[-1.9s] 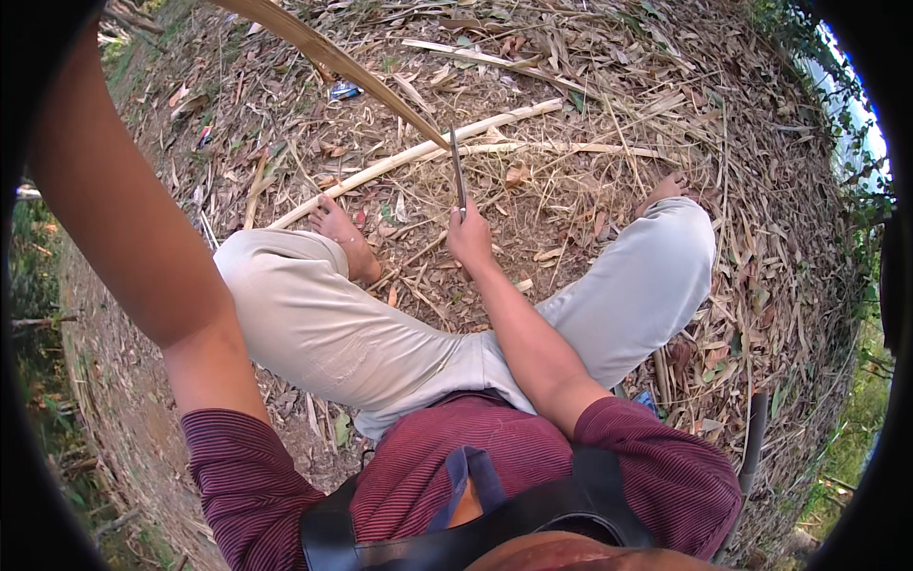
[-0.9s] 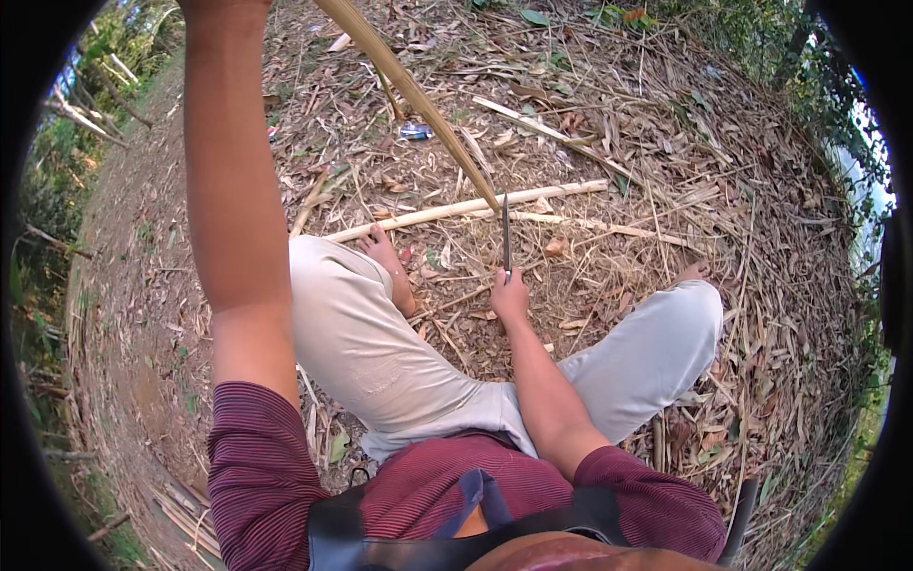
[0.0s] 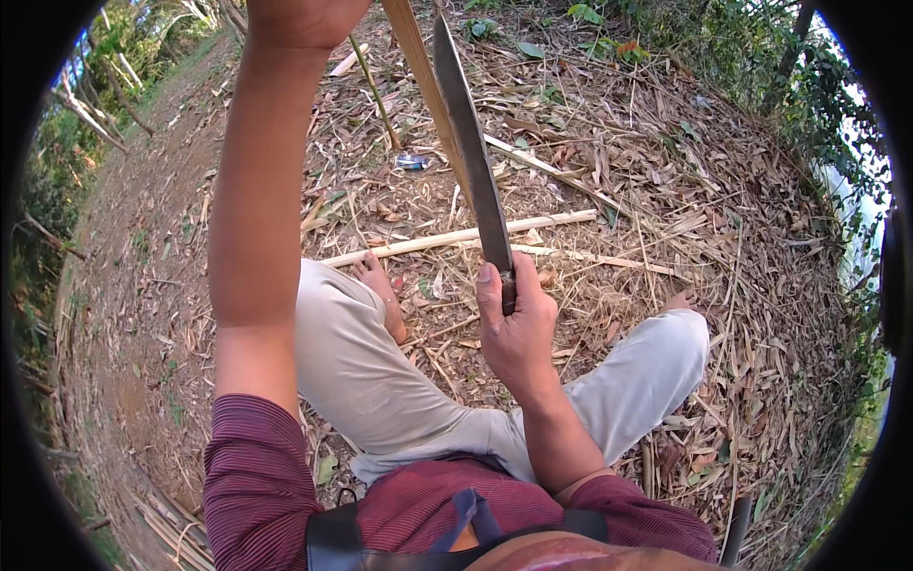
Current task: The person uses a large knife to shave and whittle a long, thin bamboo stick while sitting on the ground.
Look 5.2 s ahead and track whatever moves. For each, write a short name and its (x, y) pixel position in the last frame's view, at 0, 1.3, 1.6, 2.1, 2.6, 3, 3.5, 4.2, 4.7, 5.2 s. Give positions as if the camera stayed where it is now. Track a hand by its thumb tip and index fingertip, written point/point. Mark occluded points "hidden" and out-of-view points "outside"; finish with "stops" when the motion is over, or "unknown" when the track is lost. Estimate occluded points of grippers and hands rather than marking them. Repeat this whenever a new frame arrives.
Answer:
large knife: (482, 193) (489, 227) (496, 224) (495, 224) (619, 182) (508, 193) (484, 235) (492, 193) (480, 247) (488, 259)
long thin bamboo strip: (411, 40) outside (437, 16) (263, 34) (443, 226) (496, 270) (505, 270) (490, 246) (497, 279) (494, 290)
right hand: (481, 268)/(489, 262) (486, 272)/(488, 284) (492, 270)/(494, 282) (492, 268)/(493, 277) (555, 279)/(560, 259) (589, 269)/(594, 218) (552, 226)/(572, 228) (558, 201)/(570, 202) (557, 221)/(562, 220) (554, 207)/(570, 219)

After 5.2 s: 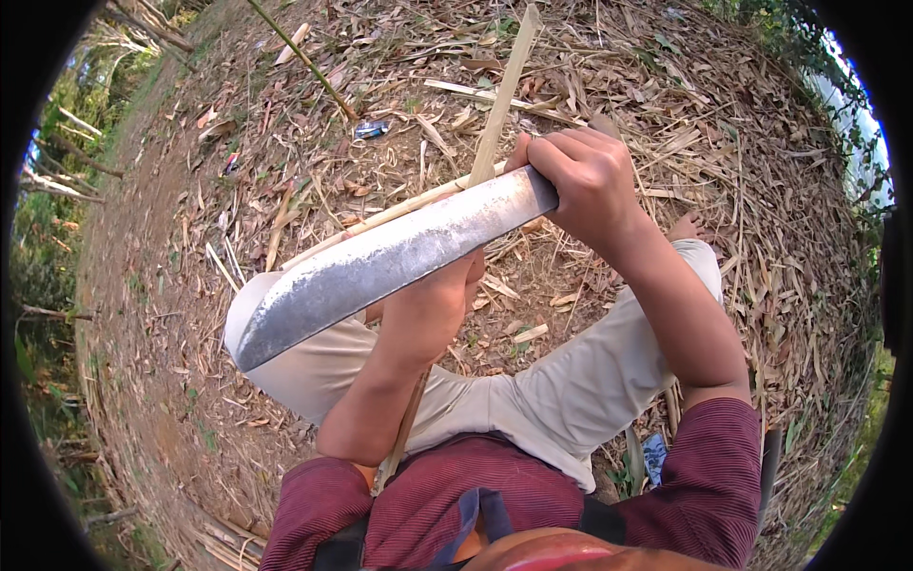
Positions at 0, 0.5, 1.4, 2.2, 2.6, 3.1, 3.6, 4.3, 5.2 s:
large knife: (442, 233) (443, 202) (621, 41) (583, 85) (567, 82) (438, 212) (451, 181) (633, 32) (451, 116)
long thin bamboo strip: (451, 271) (451, 242) (467, 228) (486, 252) (480, 251) (472, 248) (472, 229) (436, 234) (477, 220)
left hand: (474, 229)/(483, 246) (455, 198)/(468, 235) (468, 210)/(485, 235) (486, 227)/(500, 257) (486, 222)/(491, 268) (469, 217)/(481, 265) (470, 216)/(478, 260) (431, 216)/(452, 261) (501, 132)/(520, 167)
right hand: (510, 155)/(532, 166) (530, 138)/(545, 152) (566, 93)/(563, 130) (519, 135)/(532, 156) (518, 134)/(540, 163) (482, 231)/(540, 183) (489, 201)/(544, 165) (651, 52)/(637, 116) (533, 162)/(558, 115)

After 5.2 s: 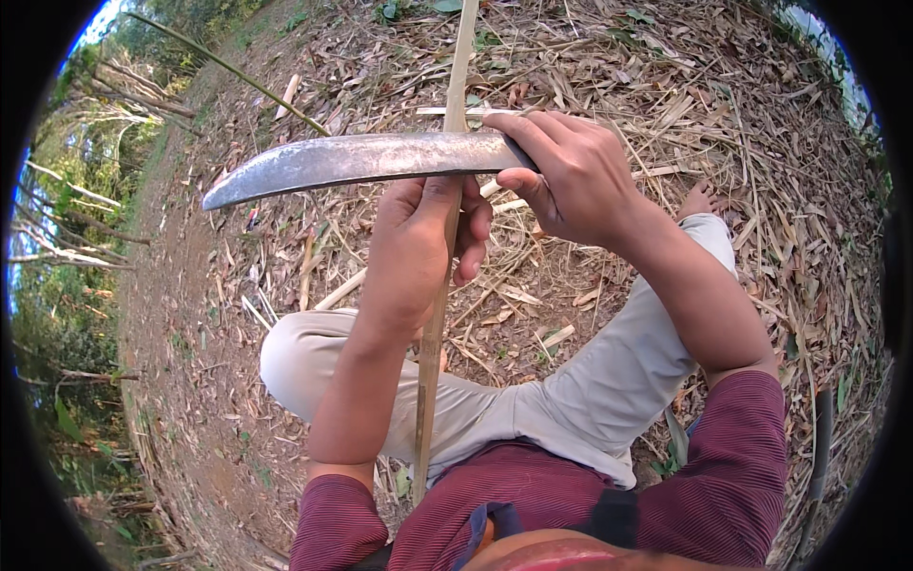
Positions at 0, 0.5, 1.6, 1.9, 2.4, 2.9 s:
large knife: (407, 156) (440, 171) (528, 74) (526, 64) (507, 79) (498, 117)
long thin bamboo strip: (445, 243) (458, 240) hidden hidden (150, 51) (271, 92)
left hand: (449, 159)/(476, 186) (468, 193)/(482, 235) unknown
right hand: (486, 178)/(507, 126) (491, 168)/(546, 118) (557, 75)/(553, 151) (559, 75)/(550, 152) (535, 82)/(529, 162) (513, 119)/(522, 187)

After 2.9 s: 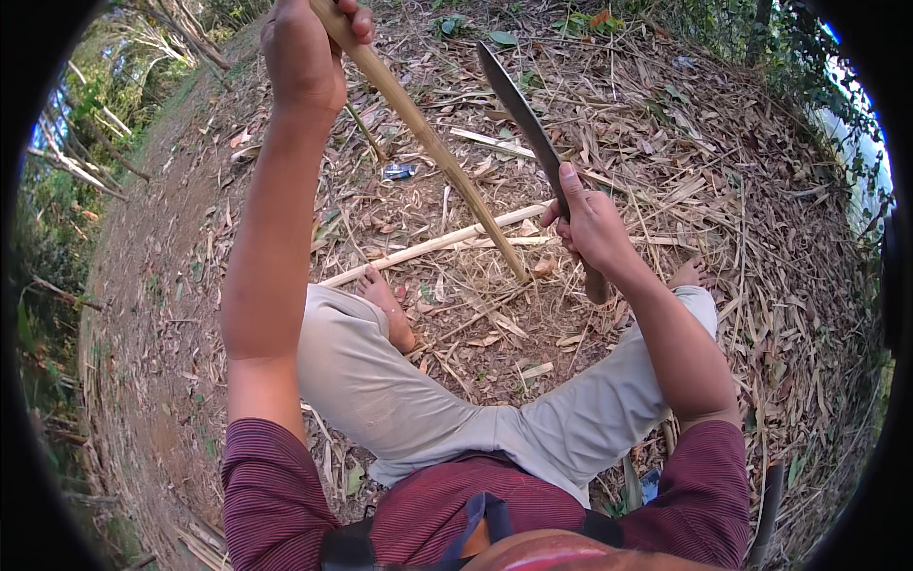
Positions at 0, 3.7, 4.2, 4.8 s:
large knife: (549, 160) (504, 282) (514, 310) (506, 299)
long thin bamboo strip: (374, 69) hidden hidden (323, 82)
right hand: (564, 166)/(551, 226) (502, 322)/(508, 321) (501, 338)/(513, 338) (493, 314)/(500, 311)

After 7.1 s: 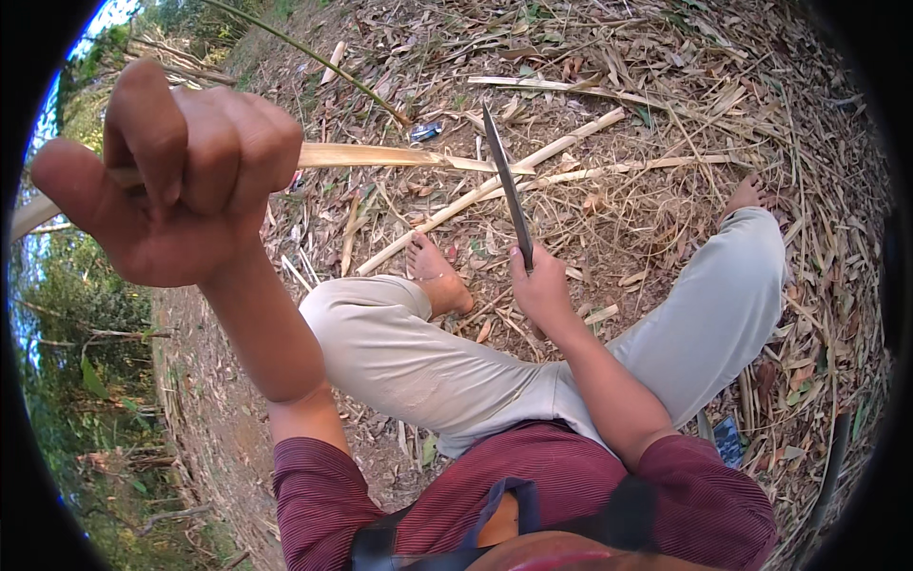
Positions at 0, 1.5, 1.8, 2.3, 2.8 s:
large knife: (514, 204) (373, 224) (434, 203) (450, 189) (489, 192)
long thin bamboo strip: (314, 154) (300, 181) (333, 198) (316, 209) (352, 220)
left hand: (43, 182)/(147, 194) (45, 215)/(130, 247) (50, 255)/(162, 279) (62, 279)/(166, 297) (75, 319)/(194, 329)
right hand: (514, 250)/(515, 250) (460, 274)/(461, 256) (475, 266)/(475, 254) (472, 268)/(468, 256) (495, 248)/(499, 246)

